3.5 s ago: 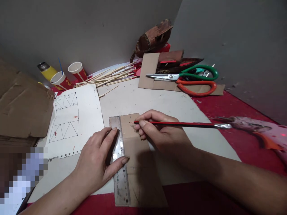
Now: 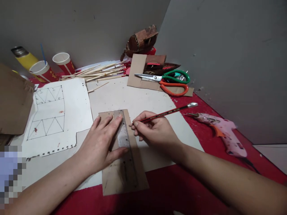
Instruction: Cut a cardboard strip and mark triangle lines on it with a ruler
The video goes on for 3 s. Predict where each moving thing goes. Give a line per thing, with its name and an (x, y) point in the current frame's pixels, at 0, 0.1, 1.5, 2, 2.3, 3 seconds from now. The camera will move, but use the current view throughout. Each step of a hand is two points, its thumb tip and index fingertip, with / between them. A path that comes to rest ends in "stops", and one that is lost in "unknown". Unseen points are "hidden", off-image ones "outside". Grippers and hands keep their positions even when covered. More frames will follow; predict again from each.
red and black pencil: (163, 115) (161, 117) (159, 120) (159, 120) (161, 121) (158, 121)
left hand: (124, 148)/(122, 117) (125, 148)/(122, 117) (126, 149)/(123, 126) stops
right hand: (131, 124)/(134, 125) (131, 124)/(134, 127) (131, 126)/(132, 132) stops

